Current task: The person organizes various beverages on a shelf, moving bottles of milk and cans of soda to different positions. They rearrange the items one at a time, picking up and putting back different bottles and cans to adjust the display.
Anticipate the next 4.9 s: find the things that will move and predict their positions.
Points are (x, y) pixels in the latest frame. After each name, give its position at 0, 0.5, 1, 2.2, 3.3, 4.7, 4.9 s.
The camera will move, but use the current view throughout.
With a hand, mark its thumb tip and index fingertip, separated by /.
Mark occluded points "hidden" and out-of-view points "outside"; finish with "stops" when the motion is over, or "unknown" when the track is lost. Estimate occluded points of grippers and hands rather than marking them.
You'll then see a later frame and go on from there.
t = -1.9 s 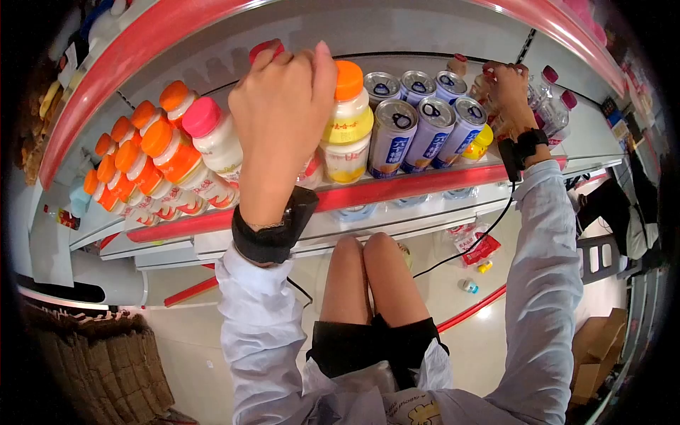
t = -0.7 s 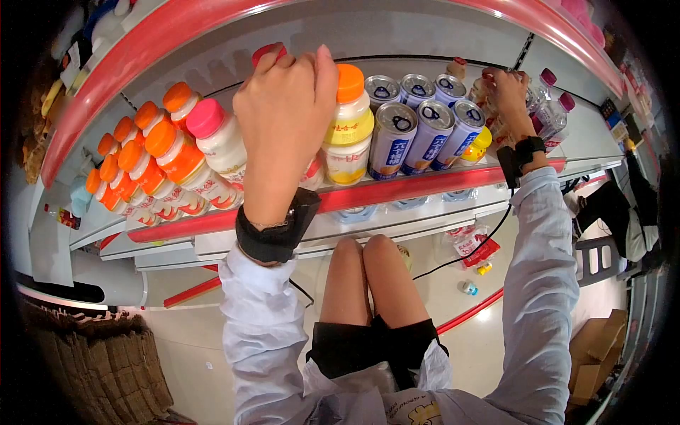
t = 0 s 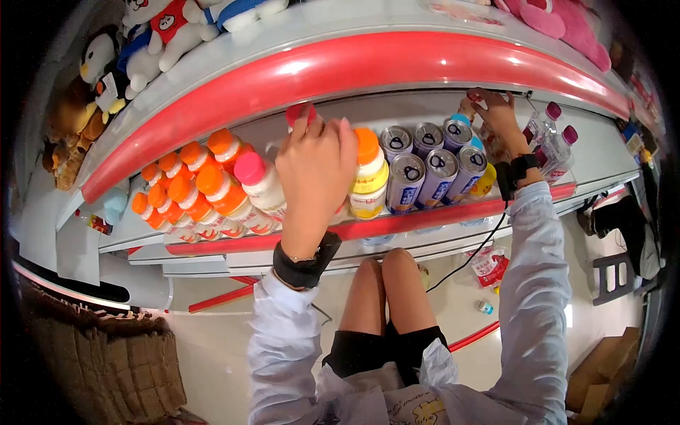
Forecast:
small red-capped drink bottle: (466, 108) (470, 110) (481, 113) (482, 109) stops
small yellow bottle: (483, 182) (483, 182) (483, 182) (483, 182) (496, 180) (505, 174) (505, 174)
small blue bottle: (477, 147) (477, 147) (477, 147) (477, 147) (477, 147) (492, 149) (492, 149)
right hand: (471, 106)/(474, 92) (469, 100)/(477, 91) (483, 103)/(488, 94) (489, 114)/(492, 95) (494, 181)/(502, 165) (499, 153)/(495, 133) (500, 156)/(495, 135)

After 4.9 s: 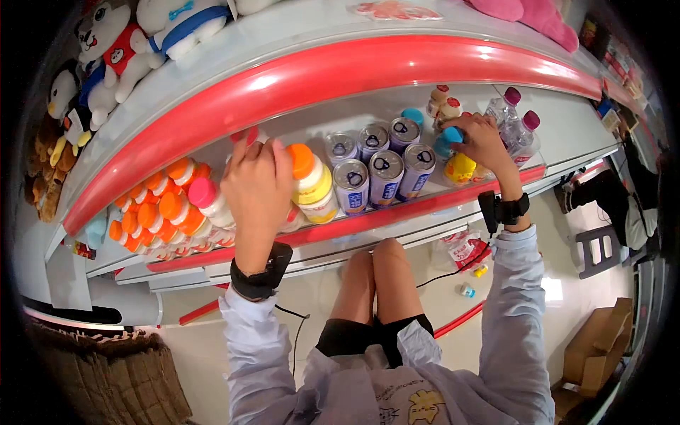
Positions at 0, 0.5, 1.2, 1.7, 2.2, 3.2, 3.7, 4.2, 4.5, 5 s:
small blue bottle: (412, 118) (410, 116) (431, 123) (430, 122) (447, 131) stops
blue and white can: (415, 171) (415, 171) (415, 171) (415, 171) (415, 171) (432, 171) (445, 168) (441, 175) stops
blue and white can: (404, 133) (404, 133) (404, 133) (404, 133) (404, 133) (404, 133) (404, 133) (408, 143) (420, 142) (431, 139)
left hand: (277, 144)/(273, 153) (278, 144)/(273, 153) (277, 145)/(272, 156) (278, 144)/(272, 155) (278, 144)/(271, 155) (408, 168)/(408, 142) (405, 136)/(389, 122) (405, 138)/(392, 119) (412, 137)/(392, 123) (411, 140)/(391, 127)
right hand: (456, 147)/(449, 127) (411, 122)/(411, 107) (432, 119)/(436, 104) (432, 122)/(427, 107) (443, 152)/(445, 123) (437, 165)/(449, 142) (449, 165)/(458, 143) (412, 142)/(407, 111) (428, 136)/(427, 113) (436, 138)/(433, 112)

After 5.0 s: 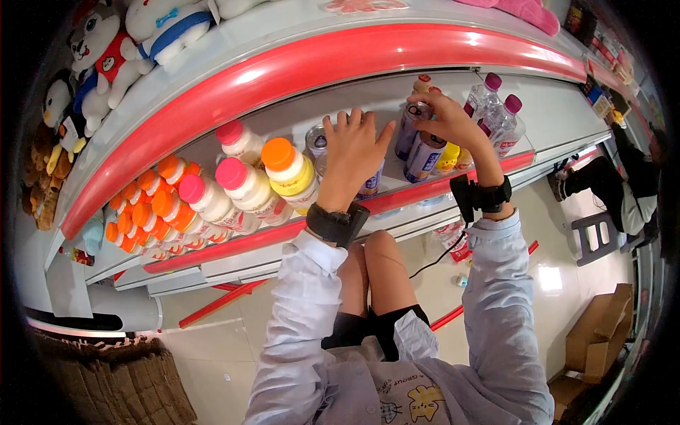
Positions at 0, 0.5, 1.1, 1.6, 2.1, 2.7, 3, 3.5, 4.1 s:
blue and white can: (370, 181) (370, 181) (367, 169) (398, 163) stops
blue and white can: (354, 132) (354, 132) (354, 132) (354, 132) (354, 132) (379, 125) (396, 117) (389, 123) (389, 123)
blue and white can: (331, 173) (331, 173) (331, 173) (331, 173) (331, 173) (331, 173) (331, 173) (345, 186) (370, 173)
left hand: (391, 128)/(371, 118) (391, 127)/(371, 119) (348, 130)/(346, 119) (355, 124)/(347, 121) (368, 130)/(349, 122) (390, 125)/(368, 113) (403, 119)/(383, 109) (352, 173)/(341, 148) (382, 169)/(375, 149)
right hand: (416, 126)/(413, 101) (411, 125)/(412, 99) (362, 167)/(365, 135) (403, 160)/(398, 136) (396, 160)/(398, 132) (406, 108)/(403, 100) stops

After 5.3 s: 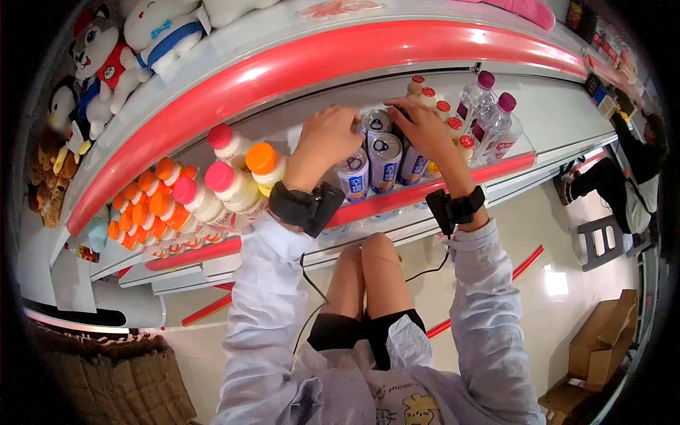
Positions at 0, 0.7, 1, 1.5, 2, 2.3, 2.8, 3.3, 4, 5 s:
yellow milk bottle with orange cap: (270, 172) (270, 172) (276, 186) (307, 171) (313, 170) stops
white milk bottle with pink cap: (236, 191) (236, 191) (236, 191) (236, 191) (236, 191) (245, 199) (273, 189) (272, 183) stops
white milk bottle with pink cap: (231, 148) hidden hidden hidden (228, 156) (219, 157) (219, 157) (233, 157) (264, 135) (258, 133)
white milk bottle with pink cap: (204, 205) (204, 205) (204, 205) (204, 205) (204, 205) (204, 205) (204, 205) (204, 205) (204, 205) (227, 207)
left hand: (361, 136)/(354, 118) (269, 127)/(264, 115) (240, 123)/(237, 114) (240, 130)/(242, 122) (226, 134)/(224, 124) (231, 173)/(219, 163) (267, 161)/(252, 154) (236, 129)/(216, 123) (272, 124)/(254, 111) (212, 168)/(207, 171)
right hand: (393, 113)/(391, 103) (336, 129)/(337, 113) (257, 183)/(263, 142) (297, 161)/(298, 126) (308, 139)/(307, 117) (350, 126)/(350, 115) (346, 124)/(353, 116) (344, 125)/(353, 115) (347, 122)/(354, 115) (359, 127)/(347, 116)

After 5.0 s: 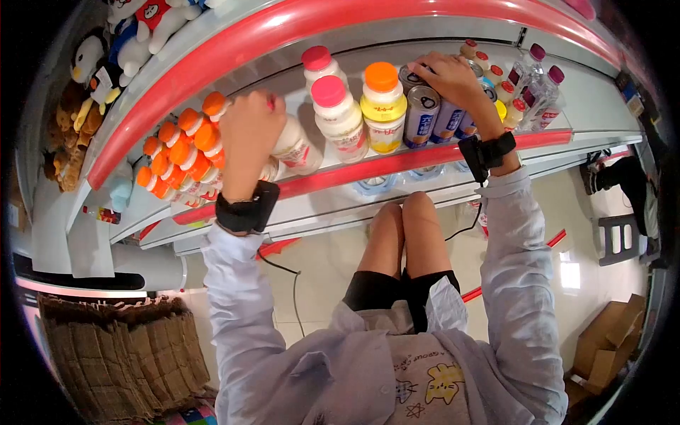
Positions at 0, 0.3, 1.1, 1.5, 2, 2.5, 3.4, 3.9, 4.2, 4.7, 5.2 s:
white milk bottle with pink cap: (289, 139) (307, 135) (296, 130) stops
orange and white milk bottle: (218, 152) (218, 152) (233, 159) (254, 150) stops
orange and white milk bottle: (219, 110) (219, 110) (219, 110) (219, 110) (223, 111) (249, 102) (257, 96) stops
orange and white milk bottle: (199, 169) (199, 169) (199, 169) (199, 169) (199, 169) (199, 169) (199, 169) (199, 169) (199, 169) (199, 169) (230, 162)
left hand: (276, 98)/(266, 102) (298, 88)/(278, 99) (221, 128)/(201, 124) (250, 118)/(228, 114) (226, 97)/(214, 90) (246, 87)/(238, 80) (257, 76)/(241, 73) (257, 80)/(246, 79) (254, 79)/(242, 81) (181, 137)/(165, 131) (212, 135)/(198, 134)

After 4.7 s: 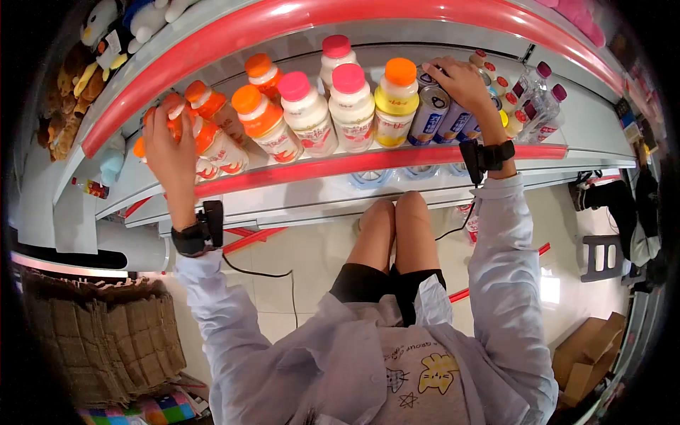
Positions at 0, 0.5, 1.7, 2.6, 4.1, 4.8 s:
orange and white milk bottle: (215, 145) (234, 139) stops
orange and white milk bottle: (175, 149) (175, 149) (195, 152) (200, 145) stops
orange and white milk bottle: (175, 107) (175, 107) hidden (181, 107) (196, 100) (196, 100)
orange and white milk bottle: (142, 150) (142, 150) (142, 150) (142, 150) (170, 161) (177, 156)
left hand: (191, 106)/(173, 99) (222, 108)/(206, 106) (197, 89)/(188, 84) (174, 113)/(164, 105) (152, 138)/(146, 140) (142, 118)/(136, 122)

